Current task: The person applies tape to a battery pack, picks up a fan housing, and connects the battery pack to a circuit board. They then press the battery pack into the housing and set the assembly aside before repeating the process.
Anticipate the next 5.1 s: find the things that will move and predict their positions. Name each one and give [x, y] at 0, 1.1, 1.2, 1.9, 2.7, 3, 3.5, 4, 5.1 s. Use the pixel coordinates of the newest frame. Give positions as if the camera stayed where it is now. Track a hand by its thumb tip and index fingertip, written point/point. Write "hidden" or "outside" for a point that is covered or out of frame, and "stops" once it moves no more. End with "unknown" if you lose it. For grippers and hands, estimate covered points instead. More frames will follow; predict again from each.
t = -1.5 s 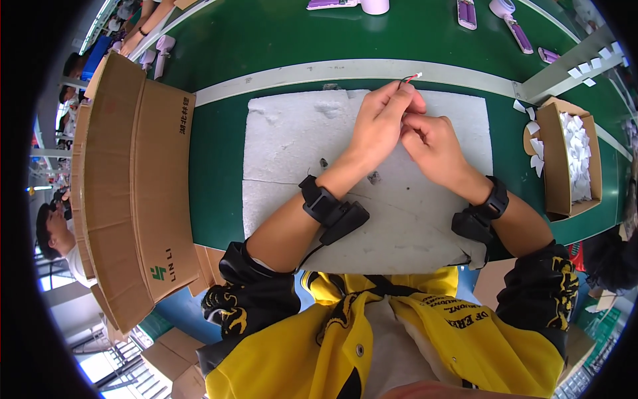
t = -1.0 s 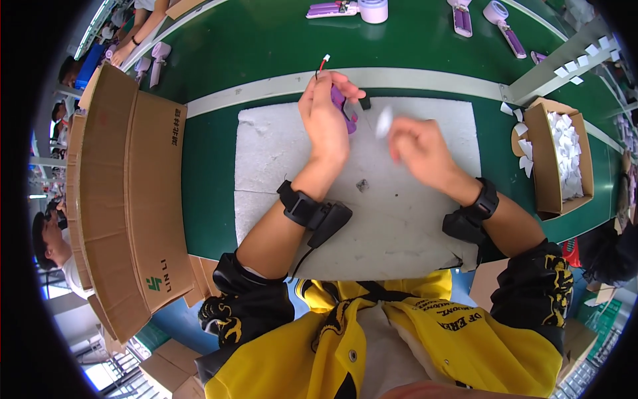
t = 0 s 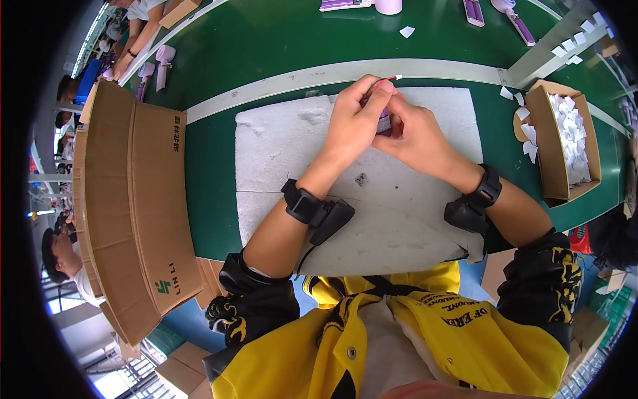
purple battery pack with wires: [384, 118] [384, 115] [384, 115] [384, 115] [374, 109] [356, 115] [342, 109] [387, 82] [432, 169]
lilac handheld fan housing: [163, 64] [163, 64] [163, 64] [163, 64] [163, 64] [163, 64] [213, 7] [348, 72] [423, 142]
left hand: [386, 83]/[394, 92] [400, 94]/[397, 94] [399, 94]/[397, 94] [398, 94]/[398, 95] [249, 54]/[233, 52] [199, 76]/[175, 76] [197, 60]/[188, 60] [312, 112]/[318, 79] [397, 172]/[398, 157]

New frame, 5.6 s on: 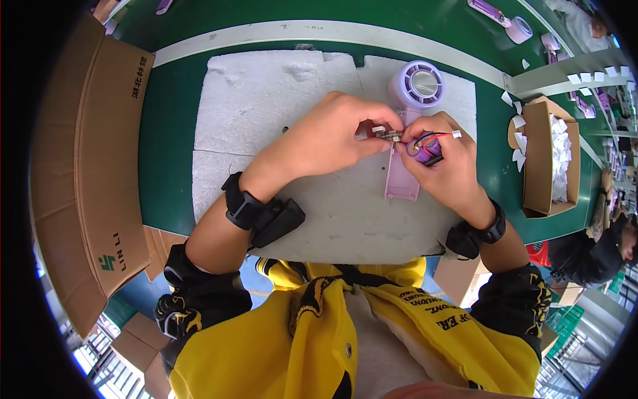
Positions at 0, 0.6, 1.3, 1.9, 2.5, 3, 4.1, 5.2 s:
purple battery pack with wires: [426, 149] [425, 158] [435, 146] [429, 160] [429, 167] [433, 162] stops
left hand: [386, 151]/[398, 132] [375, 144]/[399, 138] [384, 150]/[399, 135] [380, 156]/[394, 141] [392, 150]/[401, 141] [388, 146]/[390, 141] [376, 148]/[394, 130] [382, 149]/[394, 129]
right hand: [402, 148]/[412, 135] [405, 159]/[409, 139] [405, 151]/[419, 125] [421, 137]/[422, 139] [403, 164]/[410, 160] [406, 150]/[404, 143] [404, 155]/[401, 149] [407, 152]/[407, 145]

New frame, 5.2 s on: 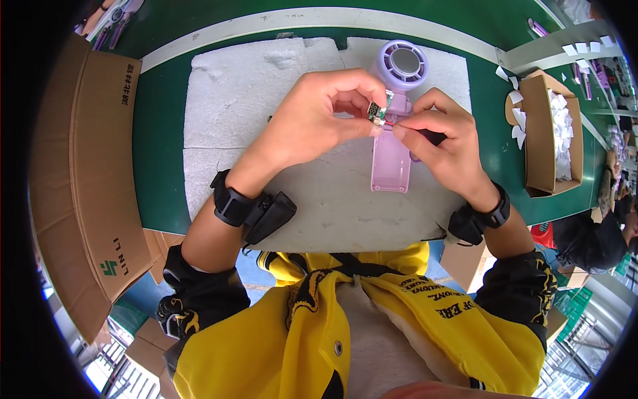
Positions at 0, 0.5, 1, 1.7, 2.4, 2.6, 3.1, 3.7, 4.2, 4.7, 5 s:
purple battery pack with wires: [425, 143] [427, 143] [426, 144] [419, 147] [416, 154] [415, 154] [413, 154] [413, 153] [417, 148] stops
small green circuit board: [378, 113] [383, 110] [388, 108] [397, 111] [400, 119] [400, 119] [399, 116] [391, 114] stops
left hand: [372, 133]/[382, 111] [374, 129]/[389, 108] [374, 124]/[398, 98] [376, 122]/[391, 100] [376, 128]/[390, 111] [376, 127]/[390, 111] [377, 128]/[388, 108] [378, 131]/[390, 103] [375, 132]/[389, 108] stops
right hand: [400, 134]/[399, 127] [401, 133]/[399, 124] [395, 135]/[396, 126] [397, 121]/[409, 101] [396, 129]/[395, 102] [396, 128]/[395, 102] [395, 125]/[395, 103] [397, 119]/[406, 108] [396, 126]/[400, 111] stops

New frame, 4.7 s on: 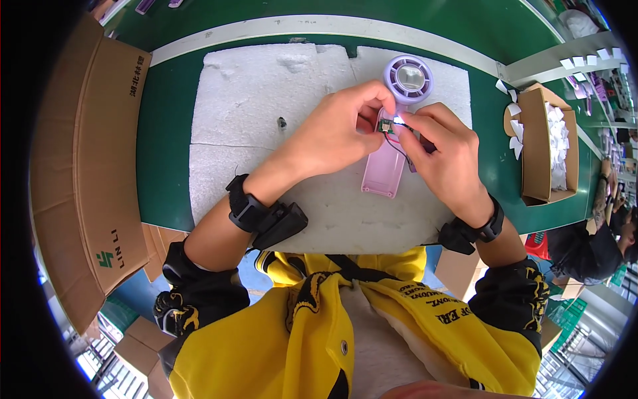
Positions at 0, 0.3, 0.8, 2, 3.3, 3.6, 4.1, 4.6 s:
purple battery pack with wires: [420, 155] [420, 156] [422, 155] [430, 138] [421, 158] [400, 171] [390, 150] [389, 150]
lilac handheld fan housing: [397, 120] [397, 119] [402, 119] [382, 102] stops
small green circuit board: [392, 126] [394, 126] [393, 127] [381, 107] [382, 107] [383, 108] [390, 109] [389, 110]
left hand: [379, 138]/[389, 116] [382, 138]/[391, 117] [386, 136]/[395, 117] [366, 118]/[391, 97] [375, 120]/[390, 98] [374, 122]/[389, 98] [376, 114]/[389, 96] [375, 113]/[390, 98]
right hand: [401, 131]/[405, 117] [401, 132]/[404, 118] [404, 130]/[406, 113] [419, 163]/[409, 123] [423, 221]/[403, 113] [402, 205]/[389, 129] [393, 181]/[391, 130] [399, 184]/[388, 133]

